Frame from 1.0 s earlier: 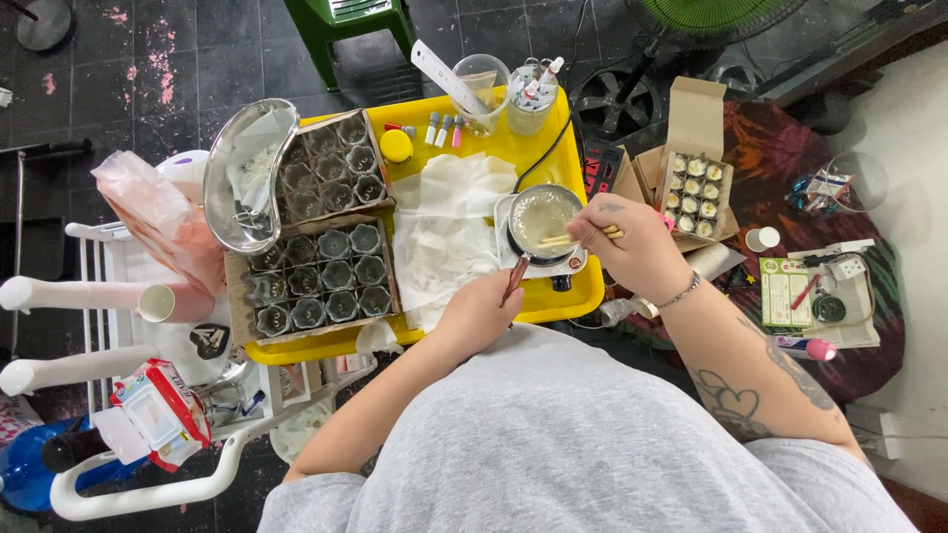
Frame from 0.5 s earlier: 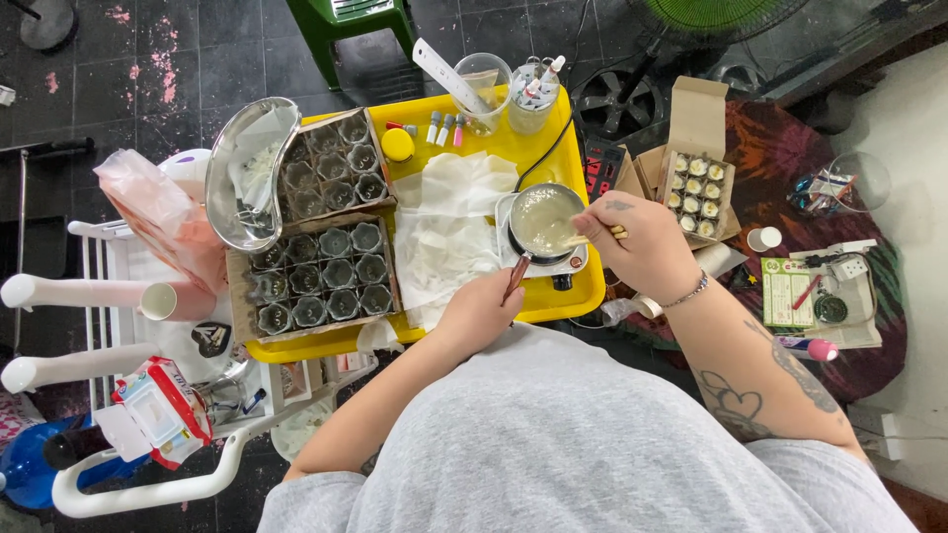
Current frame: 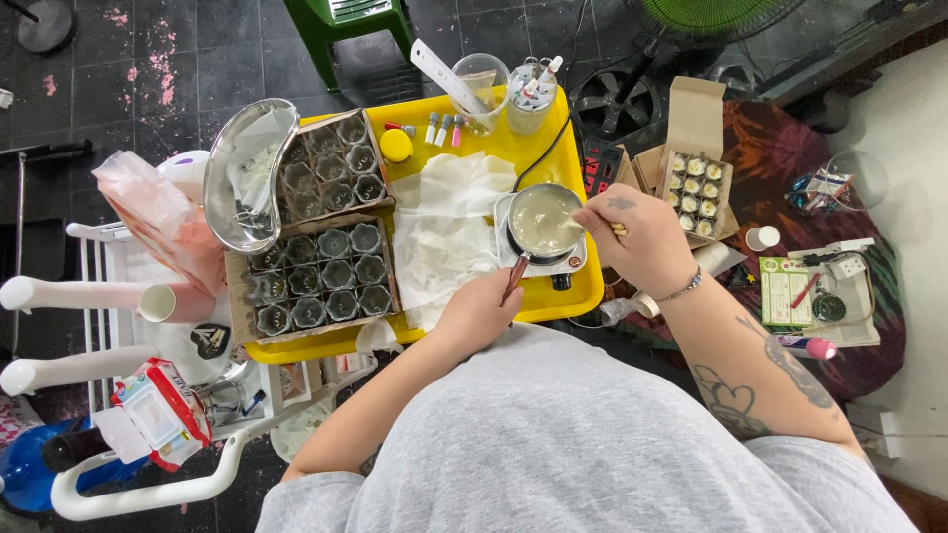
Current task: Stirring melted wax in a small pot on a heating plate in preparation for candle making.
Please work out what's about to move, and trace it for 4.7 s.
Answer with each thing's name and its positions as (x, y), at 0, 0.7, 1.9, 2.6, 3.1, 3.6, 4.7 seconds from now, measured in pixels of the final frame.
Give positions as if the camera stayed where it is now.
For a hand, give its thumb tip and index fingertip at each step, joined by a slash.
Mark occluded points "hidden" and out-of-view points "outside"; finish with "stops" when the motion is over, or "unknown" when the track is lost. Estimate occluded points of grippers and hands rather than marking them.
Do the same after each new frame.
pair of wooden chopsticks: (588, 225) (594, 232) (595, 221) (607, 220) (578, 216) (573, 232) (586, 244)
right hand: (576, 216)/(583, 213) (584, 211)/(588, 210) (587, 216)/(590, 213) (604, 205)/(606, 207) (579, 227)/(581, 222) (576, 241)/(576, 237) (583, 236)/(585, 233)

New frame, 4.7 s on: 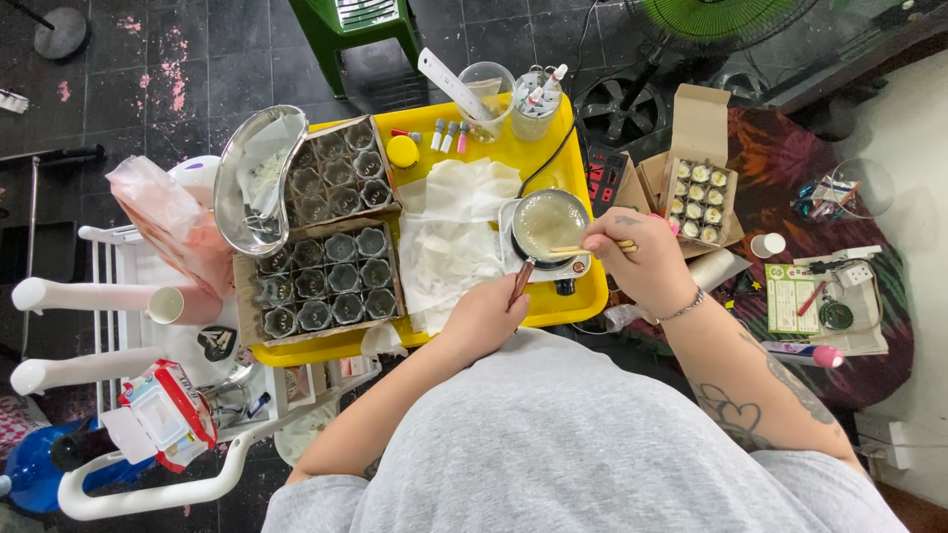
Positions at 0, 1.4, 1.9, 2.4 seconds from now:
pair of wooden chopsticks: (587, 249) (609, 229) (625, 235) (631, 224)
right hand: (584, 241)/(586, 239) (653, 196)/(633, 220) (665, 194)/(643, 219) (666, 199)/(645, 216)

